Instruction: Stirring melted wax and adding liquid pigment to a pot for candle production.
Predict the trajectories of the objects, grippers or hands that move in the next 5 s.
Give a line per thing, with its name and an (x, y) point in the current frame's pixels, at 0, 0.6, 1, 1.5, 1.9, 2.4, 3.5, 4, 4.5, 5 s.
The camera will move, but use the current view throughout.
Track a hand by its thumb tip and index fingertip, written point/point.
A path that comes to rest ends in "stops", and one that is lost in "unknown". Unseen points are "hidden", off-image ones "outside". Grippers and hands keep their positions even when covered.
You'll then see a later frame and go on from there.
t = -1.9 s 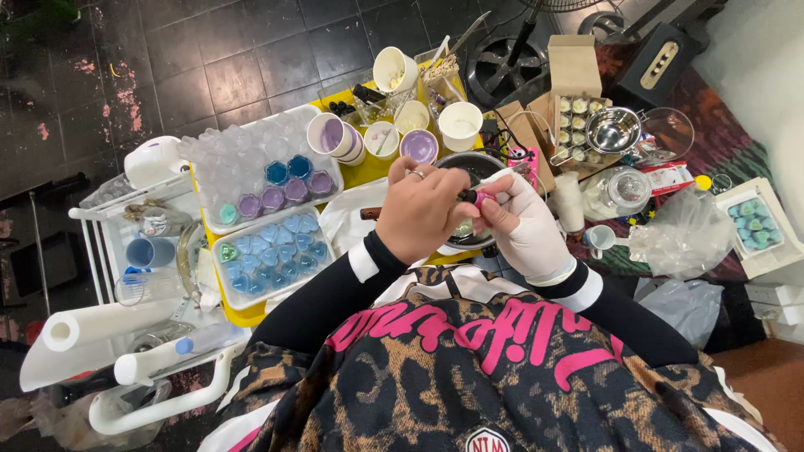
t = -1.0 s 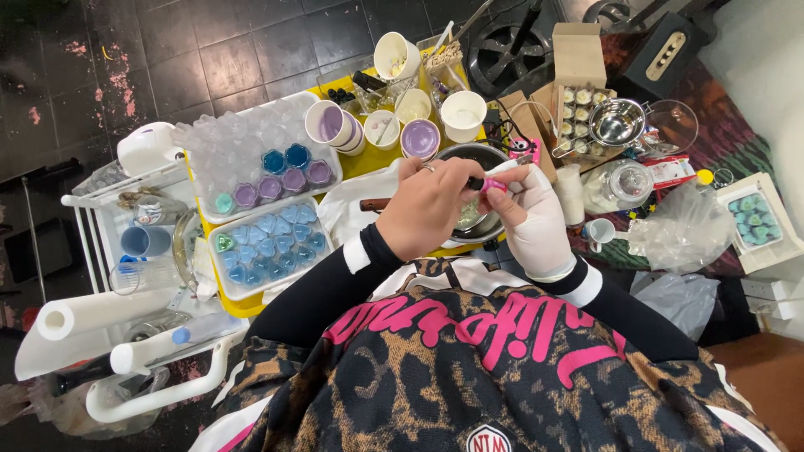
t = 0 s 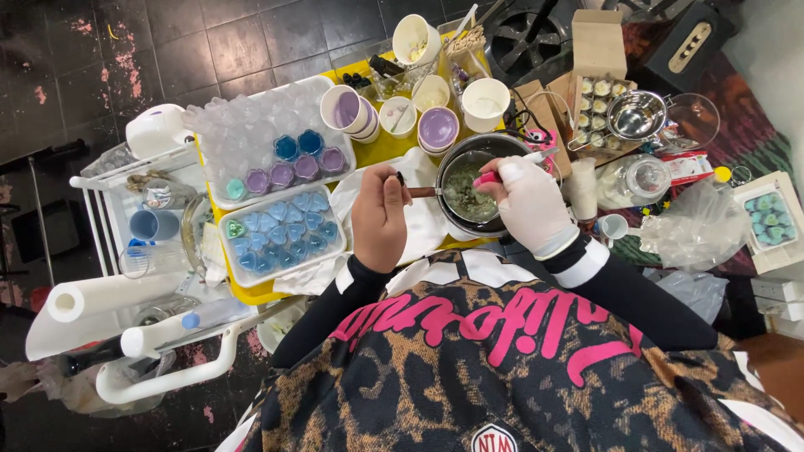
small pink pigment bottle: (485, 181) (478, 169) (477, 167) (480, 161) (487, 151) (498, 179) (498, 171) (507, 168) stops
right hand: (479, 185)/(488, 171) (480, 176)/(483, 170) (481, 173)/(482, 169) (479, 167)/(483, 163) (488, 154)/(492, 151) (492, 186)/(500, 179) (490, 178)/(500, 171) (497, 174)/(507, 168) (508, 172)/(515, 164) (505, 174)/(514, 165)

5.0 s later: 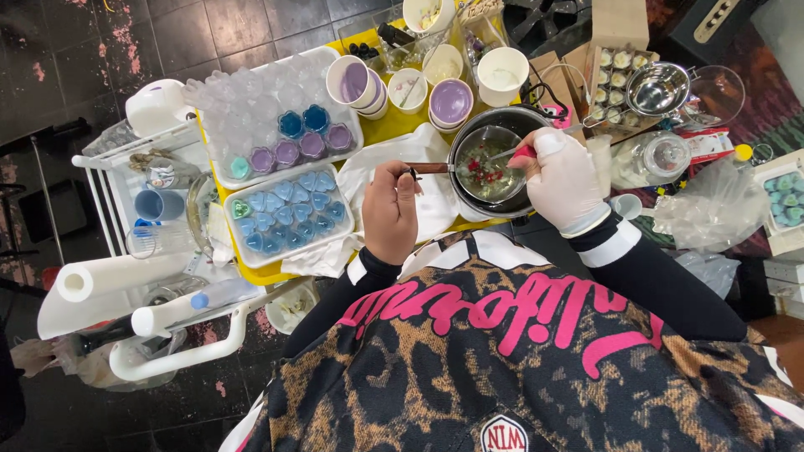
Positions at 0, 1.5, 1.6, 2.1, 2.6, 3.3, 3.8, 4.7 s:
small pink pigment bottle: (524, 153) (517, 169) (513, 170) (509, 165) (499, 175) (499, 187) (361, 45) hidden
small black bottle cap: (412, 173) (492, 168) (492, 169) (485, 165) (477, 172) (480, 179) hidden hidden
left hand: (407, 176)/(410, 174) (494, 179)/(489, 161) (496, 180)/(489, 164) (488, 174)/(483, 160) (478, 178)/(479, 166) (484, 186)/(479, 170) (353, 28)/(344, 28) (346, 61)/(340, 63)
right hand: (516, 157)/(526, 148) (542, 145)/(521, 175) (537, 146)/(514, 179) (508, 172)/(509, 156) (555, 158)/(475, 171) (509, 158)/(496, 188) (566, 163)/(548, 163) (572, 146)/(576, 137)

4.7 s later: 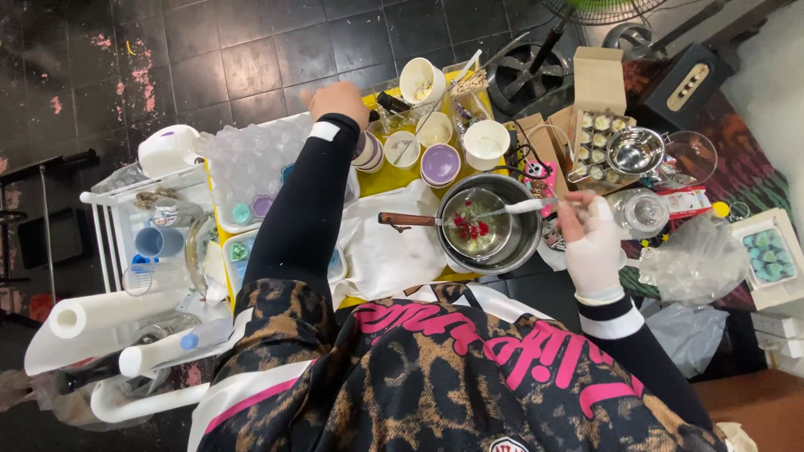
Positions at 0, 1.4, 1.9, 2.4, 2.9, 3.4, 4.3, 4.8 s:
left hand: (354, 111)/(348, 112) (428, 240)/(427, 226) stops
right hand: (561, 207)/(566, 198) (537, 194)/(526, 198) (533, 196)/(523, 203) (537, 188)/(527, 198) (541, 180)/(530, 194) (543, 180)/(530, 190) (535, 189)/(529, 201) (532, 191)/(526, 200)

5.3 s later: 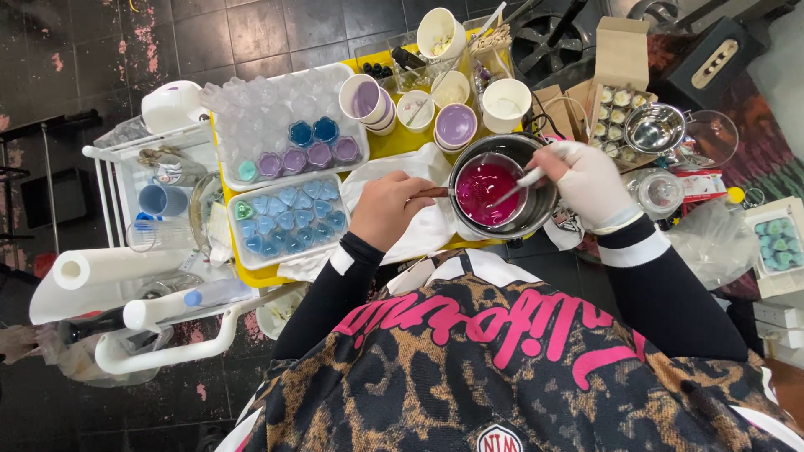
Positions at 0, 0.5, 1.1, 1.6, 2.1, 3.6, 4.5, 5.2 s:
white-handled metal stirrer: (529, 178) (528, 179) (545, 163) (545, 169) (544, 168) (569, 164) (564, 117) (564, 117)
white paper cup: (505, 104) (505, 104) (505, 104) (505, 104) (505, 104) (505, 104) (505, 104) (548, 35)
left hand: (433, 202)/(434, 188) (434, 200)/(433, 186) (427, 194)/(411, 168) (431, 196)/(425, 179) (446, 196)/(443, 180) (445, 188)/(445, 170) (428, 196)/(418, 169) (370, 148)/(365, 137)
right hand: (538, 155)/(530, 169) (539, 160)/(530, 170) (560, 145)/(551, 155) (563, 148)/(556, 155) (574, 152)/(564, 158) (583, 157)/(579, 154) (568, 90)/(583, 74) (529, 90)/(544, 25)

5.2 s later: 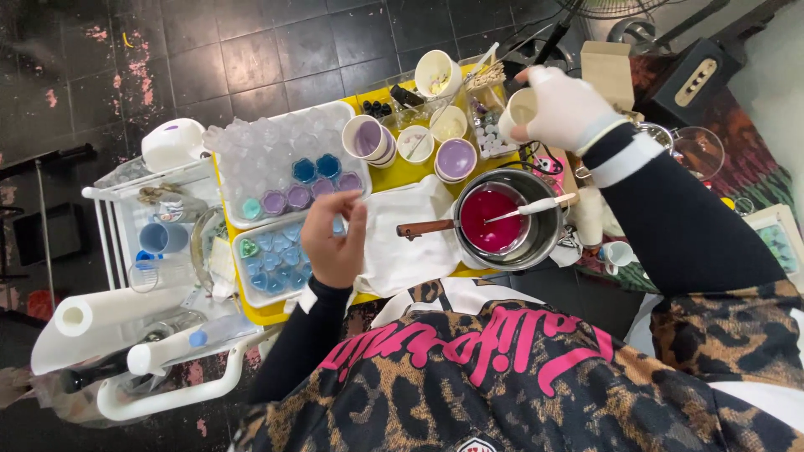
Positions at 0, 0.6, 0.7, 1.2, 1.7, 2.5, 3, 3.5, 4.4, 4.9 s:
white paper cup: (519, 114) (556, 129) (558, 131) (557, 137) (556, 142) (557, 146) (554, 145) (548, 135) (473, 134) (409, 194)
small clear vial with white cap: hidden hidden hidden hidden hidden hidden hidden (482, 102) (411, 144) (378, 189)
left hand: (360, 205)/(355, 195) (469, 127)/(468, 122) (466, 124)/(466, 122) (475, 144)/(486, 136) (482, 140)/(480, 139) (477, 132)/(487, 133) (478, 127)/(488, 122) (485, 103)/(481, 92) (409, 138)/(406, 125) (367, 187)/(371, 173)
right hand: (513, 137)/(523, 76) (543, 151)/(573, 80) (545, 152)/(572, 84) (542, 156)/(568, 94) (543, 163)/(566, 102) (542, 166)/(564, 108) (538, 166)/(563, 107) (531, 160)/(555, 93) (475, 154)/(488, 101) (472, 125)/(491, 67)

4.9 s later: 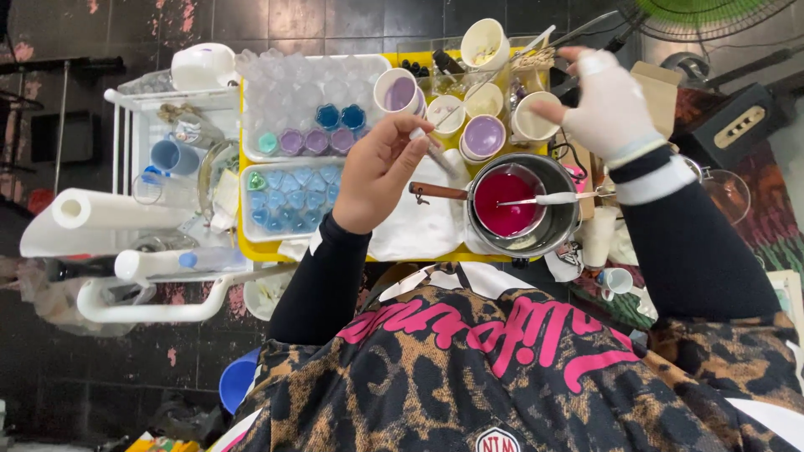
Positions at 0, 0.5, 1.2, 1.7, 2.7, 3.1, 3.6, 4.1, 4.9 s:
small clear vial with white cap: (431, 148) (419, 187) (404, 237) (382, 239) (351, 241) (359, 235) (384, 229) (424, 230) (394, 260)
crumpled white paper towel: (294, 249) (294, 249) (294, 249) (294, 249) (378, 249) (382, 251) (386, 258) (392, 268) hidden
left hand: (421, 143)/(427, 130) (434, 242)/(440, 234) (397, 239)/(410, 242) (386, 244)/(397, 252) (348, 248)/(352, 247) (354, 241)/(363, 238) (379, 233)/(399, 241) (380, 248)/(385, 206) (389, 266)/(409, 256)
right hand: (531, 110)/(566, 54) (431, 249)/(417, 227) (403, 250)/(396, 226) (400, 256)/(386, 233) (402, 251)/(404, 244) (405, 252)/(393, 244) (383, 245)/(369, 220) (421, 238)/(410, 226) (399, 265)/(394, 256)

